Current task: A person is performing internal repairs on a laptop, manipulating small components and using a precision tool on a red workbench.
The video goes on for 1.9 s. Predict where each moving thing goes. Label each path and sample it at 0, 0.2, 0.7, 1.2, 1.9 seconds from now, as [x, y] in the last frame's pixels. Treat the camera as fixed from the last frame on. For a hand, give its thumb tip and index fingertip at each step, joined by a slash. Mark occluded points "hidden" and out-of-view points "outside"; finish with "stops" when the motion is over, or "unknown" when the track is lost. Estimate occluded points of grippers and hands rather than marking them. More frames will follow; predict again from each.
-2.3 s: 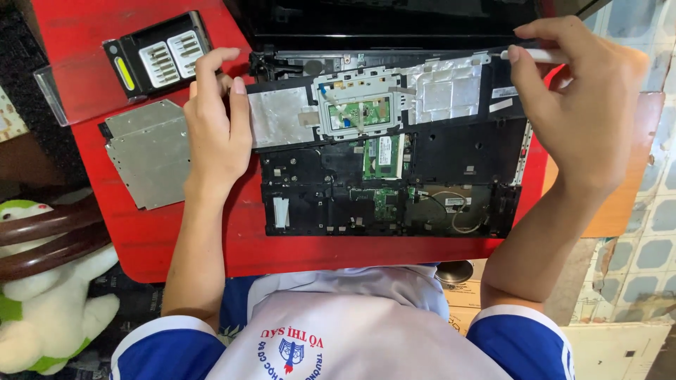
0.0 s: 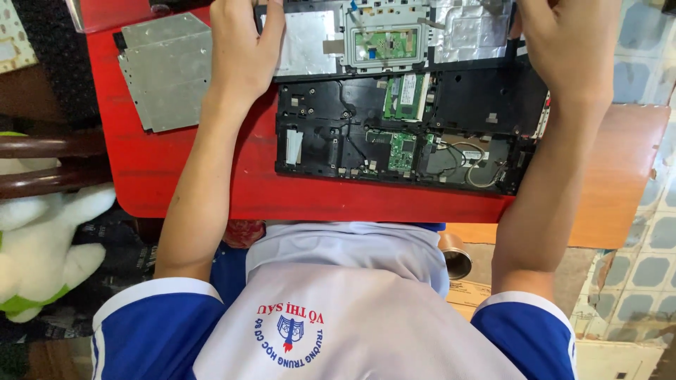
silver precision screwdriver: hidden hidden hidden [522, 1] [478, 14]
right hand: outside/[530, 32] outside/[548, 9] outside/[549, 14] outside/[511, 8] [446, 4]/[480, 30]

